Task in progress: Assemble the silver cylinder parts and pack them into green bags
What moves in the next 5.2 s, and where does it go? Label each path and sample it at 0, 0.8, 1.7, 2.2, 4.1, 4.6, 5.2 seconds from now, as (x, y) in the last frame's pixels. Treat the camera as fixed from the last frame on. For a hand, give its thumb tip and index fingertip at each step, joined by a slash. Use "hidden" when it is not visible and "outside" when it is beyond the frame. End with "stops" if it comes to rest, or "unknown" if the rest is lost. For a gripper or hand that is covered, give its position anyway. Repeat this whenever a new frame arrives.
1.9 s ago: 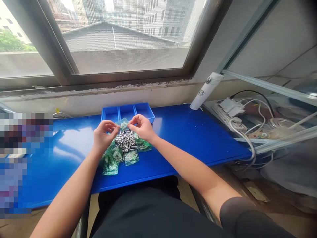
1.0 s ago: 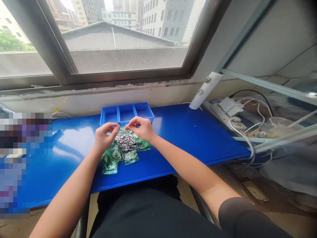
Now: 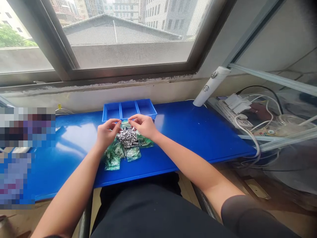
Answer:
small green plastic bag: (125, 124) (124, 118) (126, 121) (124, 123) (112, 114) stops
left hand: (121, 124)/(121, 123) (122, 125)/(122, 124) (123, 125)/(123, 120) (123, 124)/(123, 123) (114, 123)/(117, 121) stops

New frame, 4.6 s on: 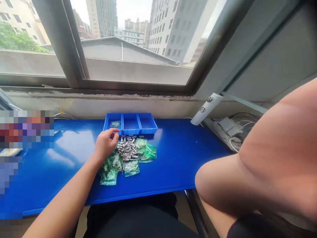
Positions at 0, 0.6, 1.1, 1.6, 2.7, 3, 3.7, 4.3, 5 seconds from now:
small green plastic bag: (116, 163) (116, 163) (116, 163) (117, 164) (128, 140) (126, 137) (126, 137) (126, 129) (128, 129)
left hand: (118, 134)/(120, 132) (118, 134)/(120, 133) (118, 133)/(121, 132) (118, 133)/(121, 132) (126, 137)/(126, 136) (122, 134)/(122, 135) (123, 134)/(124, 133) (123, 135)/(123, 134) (124, 134)/(122, 128)

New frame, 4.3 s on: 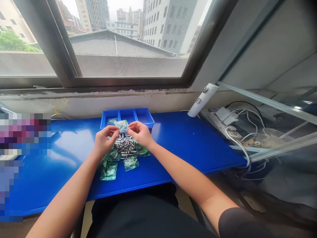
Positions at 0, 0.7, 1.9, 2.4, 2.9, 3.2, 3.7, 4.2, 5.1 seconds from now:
left hand: (119, 132)/(119, 130) (119, 131)/(117, 125) (116, 133)/(119, 130) (119, 132)/(116, 124) (118, 132)/(119, 130) (116, 132)/(119, 130) (120, 132)/(116, 122) (118, 132)/(119, 131) (119, 132)/(119, 127)

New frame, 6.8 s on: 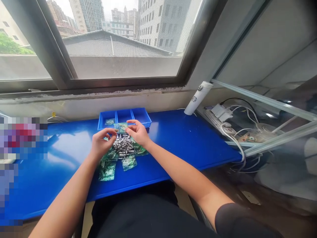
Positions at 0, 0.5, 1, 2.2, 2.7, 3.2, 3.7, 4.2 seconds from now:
small green plastic bag: (121, 128) (121, 127) (120, 130) (110, 122) stops
small green plastic bag: (112, 156) (112, 156) (112, 156) (112, 156) (112, 156) (109, 149) (112, 143) (120, 134)
left hand: (115, 135)/(116, 135) (116, 133)/(115, 127) (115, 131)/(114, 131) (105, 130)/(106, 128) (104, 129)/(105, 128) (103, 128)/(105, 127) (104, 128)/(107, 127) (115, 133)/(115, 132)
right hand: (124, 129)/(126, 123) (123, 132)/(123, 125) (123, 131)/(124, 128) (121, 139)/(120, 139) (115, 162)/(110, 158) (115, 153)/(111, 155) (118, 142)/(115, 142) (125, 129)/(124, 127)

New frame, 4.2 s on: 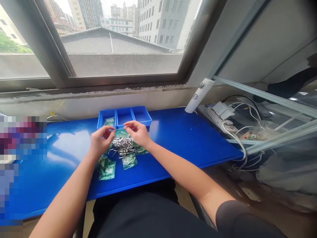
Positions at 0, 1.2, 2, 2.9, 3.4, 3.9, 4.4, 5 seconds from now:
small green plastic bag: (120, 134) (120, 125) (120, 127) (119, 127) (119, 127) (121, 126) (122, 133) (121, 131)
left hand: (115, 132)/(115, 131) (116, 132)/(113, 126) (112, 130)/(113, 129) (115, 130)/(112, 125) (113, 129)/(113, 127) (112, 130)/(113, 128) (117, 132)/(117, 133) (115, 131)/(115, 131)

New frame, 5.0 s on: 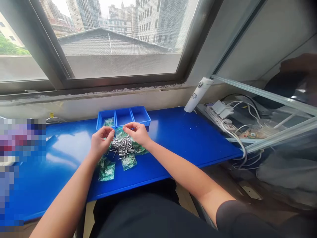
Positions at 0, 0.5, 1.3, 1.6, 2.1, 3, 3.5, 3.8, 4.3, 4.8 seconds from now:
small green plastic bag: (119, 132) (118, 129) (116, 129) (118, 130) (103, 121) (108, 122) stops
left hand: (114, 132)/(113, 132) (114, 132)/(113, 133) (113, 131)/(110, 131) (114, 132)/(113, 131) (101, 125)/(100, 126) (100, 126)/(102, 125) (97, 127)/(100, 126) (99, 127)/(102, 127) (116, 133)/(115, 130) (118, 134)/(118, 133)
right hand: (121, 129)/(123, 129) (122, 128)/(122, 128) (121, 131)/(123, 126) (123, 127)/(126, 124) (123, 128)/(124, 125) (121, 132)/(122, 131) (112, 153)/(109, 149) (114, 150)/(110, 150) (122, 128)/(122, 128) (119, 133)/(120, 130)

